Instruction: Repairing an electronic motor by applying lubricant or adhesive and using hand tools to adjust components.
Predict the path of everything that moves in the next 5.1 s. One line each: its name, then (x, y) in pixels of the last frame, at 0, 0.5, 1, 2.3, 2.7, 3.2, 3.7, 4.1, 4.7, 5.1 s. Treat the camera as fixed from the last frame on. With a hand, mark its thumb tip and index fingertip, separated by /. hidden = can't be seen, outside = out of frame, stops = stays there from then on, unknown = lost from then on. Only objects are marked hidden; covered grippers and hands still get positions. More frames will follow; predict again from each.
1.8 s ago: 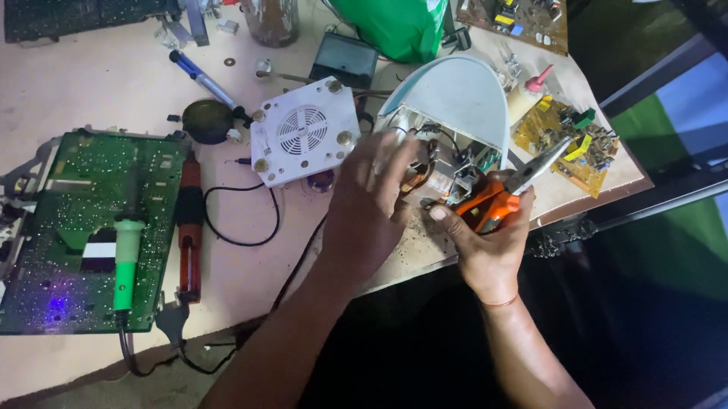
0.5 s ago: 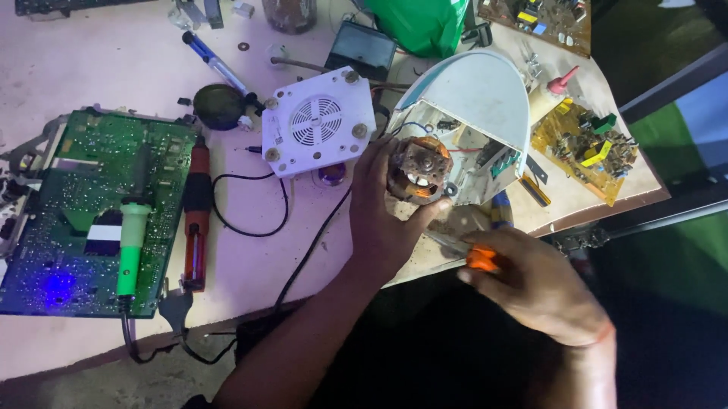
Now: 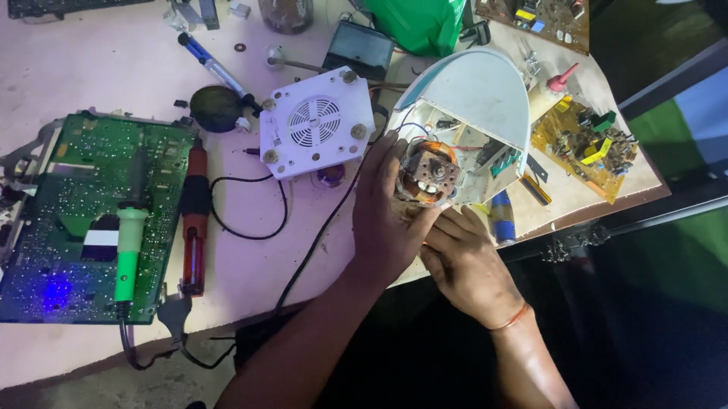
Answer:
orange-handled needle-nose pliers: (458, 246) (437, 233) stops
oil bottle with pink nozzle: (545, 97) (545, 97) (546, 92) (517, 175) (515, 175) (515, 175) (533, 172) (645, 112) (553, 103) (548, 104)
left hand: (438, 194)/(395, 157) (433, 200)/(411, 147) (439, 199)/(410, 145) (454, 205)/(404, 148) (455, 204)/(402, 149) (455, 204)/(403, 149) (452, 207)/(399, 148) (448, 199)/(392, 146) (448, 202)/(397, 152) (447, 194)/(390, 146)
right hand: (420, 246)/(419, 247) (580, 140)/(599, 128) (526, 105)/(560, 84) (509, 191)/(530, 149) (510, 195)/(527, 146) (509, 192)/(525, 145) (523, 190)/(536, 142) (638, 123)/(671, 92) (536, 116)/(557, 96) (556, 207)/(555, 209)

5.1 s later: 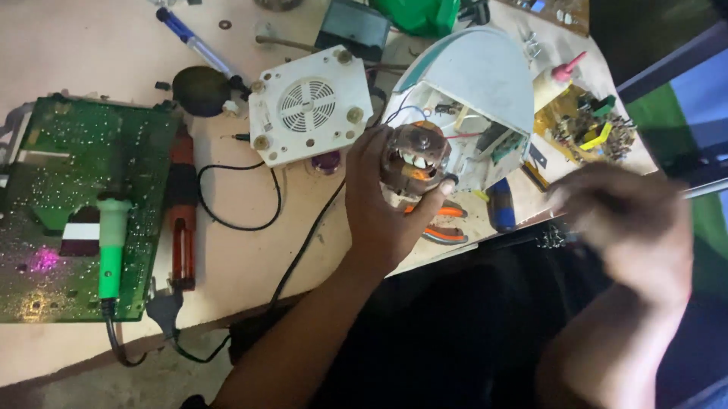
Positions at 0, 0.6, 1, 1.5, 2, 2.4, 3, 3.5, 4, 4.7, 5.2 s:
small electric motor with copper windings: (415, 160) (412, 151) (413, 153) (412, 149) (429, 156) (436, 161) (434, 167) (423, 160) (432, 158) (434, 161) (439, 164)
orange-handled needle-nose pliers: (437, 223) (429, 220) (419, 227) (495, 244) (527, 203) (515, 182) (479, 193) (547, 188) (520, 211) (476, 207) (493, 206)
left hand: (447, 184)/(388, 133) (440, 170)/(402, 133) (447, 170)/(408, 138) (446, 177)/(401, 139) (442, 185)/(402, 131) (441, 194)/(409, 132) (444, 199)/(412, 135) (450, 189)/(394, 133) (450, 157)/(421, 139) (406, 167)/(413, 167) (429, 221)/(414, 151)
right hand: (558, 196)/(556, 198) (424, 221)/(429, 215) (413, 244)/(422, 214) (508, 275)/(497, 249) (502, 229)/(544, 172) (495, 201)/(530, 153) (479, 218)/(478, 162) (515, 213)/(571, 147) (499, 234)/(525, 185) (459, 221)/(500, 170) (480, 220)/(522, 169)

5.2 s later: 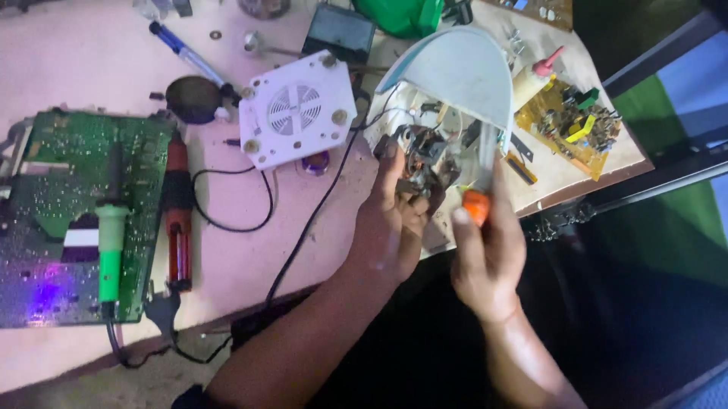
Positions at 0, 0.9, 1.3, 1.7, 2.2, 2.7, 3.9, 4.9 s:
small electric motor with copper windings: (421, 159) (440, 168) (435, 171) (438, 170) (401, 146) (404, 141) (403, 140) (428, 140)
orange-handled needle-nose pliers: (478, 198) (521, 180) (469, 186) (518, 198) (562, 185) (452, 189) (466, 236) (480, 200)
left hand: (411, 213)/(399, 148) (452, 202)/(415, 137) (445, 202)/(418, 137) (442, 201)/(415, 138) (399, 161)/(394, 131) (370, 127)/(387, 129) (407, 183)/(405, 140) (424, 147)/(402, 134)
right hand: (461, 211)/(500, 160) (502, 201)/(514, 182) (462, 205)/(468, 161) (492, 210)/(530, 171) (537, 204)/(588, 132) (429, 203)/(460, 157) (466, 263)/(454, 229) (462, 206)/(485, 174)

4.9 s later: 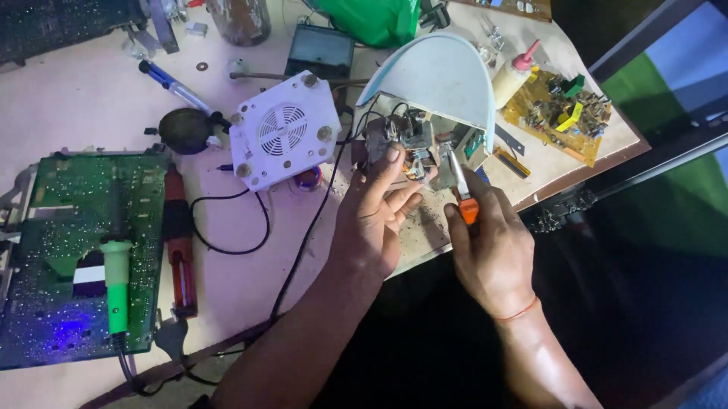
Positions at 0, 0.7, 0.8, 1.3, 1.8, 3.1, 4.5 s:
left hand: (399, 156)/(383, 144) (391, 149)/(390, 138) (389, 150)/(391, 140) (388, 147)/(396, 139) (388, 147)/(395, 138) (404, 160)/(402, 158) (397, 150)/(403, 150)
right hand: (449, 208)/(468, 175) (442, 189)/(461, 153) (446, 189)/(463, 152) (446, 196)/(463, 153) (452, 195)/(465, 149) (454, 203)/(473, 154) (440, 196)/(461, 146)

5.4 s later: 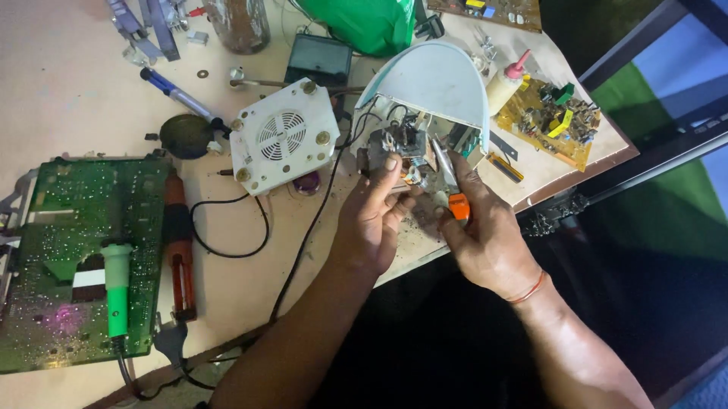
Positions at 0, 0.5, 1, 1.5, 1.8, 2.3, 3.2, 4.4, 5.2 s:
small electric motor with copper windings: (397, 155) (401, 154) (399, 152) (388, 148) (381, 169) (380, 172) (394, 182) stops
orange-handled needle-nose pliers: (455, 197) (459, 195) (454, 190) (455, 194) (482, 190) (468, 214) (475, 229) (508, 145) (508, 145)
oil bottle with pink nozzle: (504, 87) (504, 87) (504, 87) (504, 87) (504, 87) (504, 87) (504, 87) (504, 87) (492, 177)
left hand: (412, 152)/(402, 142) (426, 154)/(397, 130) (423, 147)/(397, 133) (391, 158)/(392, 142) (404, 182)/(388, 154) (397, 200)/(359, 142) (375, 205)/(396, 148) (385, 206)/(376, 155) (382, 211)/(376, 155)
right hand: (443, 211)/(452, 150) (440, 211)/(445, 147) (428, 211)/(440, 151) (433, 217)/(435, 148) (462, 214)/(452, 177) (456, 235)/(447, 215) (472, 258)/(475, 247) (493, 92)/(523, 73) (481, 195)/(500, 149)

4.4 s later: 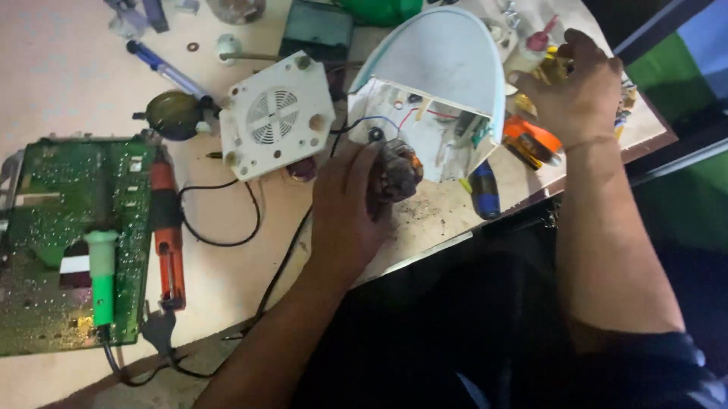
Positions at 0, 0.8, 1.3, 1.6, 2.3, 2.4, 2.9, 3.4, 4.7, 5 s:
oil bottle with pink nozzle: (527, 56) (504, 176) (443, 169) (445, 168) (447, 166) (446, 165) (524, 167) (601, 121) (518, 185) (501, 194)
left hand: (385, 201)/(375, 146) (381, 206)/(375, 146) (380, 201)/(380, 149) (381, 203)/(382, 150) (385, 210)/(384, 152) (387, 205)/(384, 153) (385, 207)/(380, 147) (393, 209)/(379, 149) (397, 209)/(375, 150) (410, 205)/(371, 152)
right hand: (513, 71)/(551, 49) (492, 195)/(517, 143) (450, 185)/(462, 144) (445, 183)/(459, 143) (446, 180)/(456, 143) (453, 182)/(452, 138) (513, 185)/(551, 140) (599, 133)/(629, 106) (503, 208)/(536, 159) (492, 214)/(516, 169)

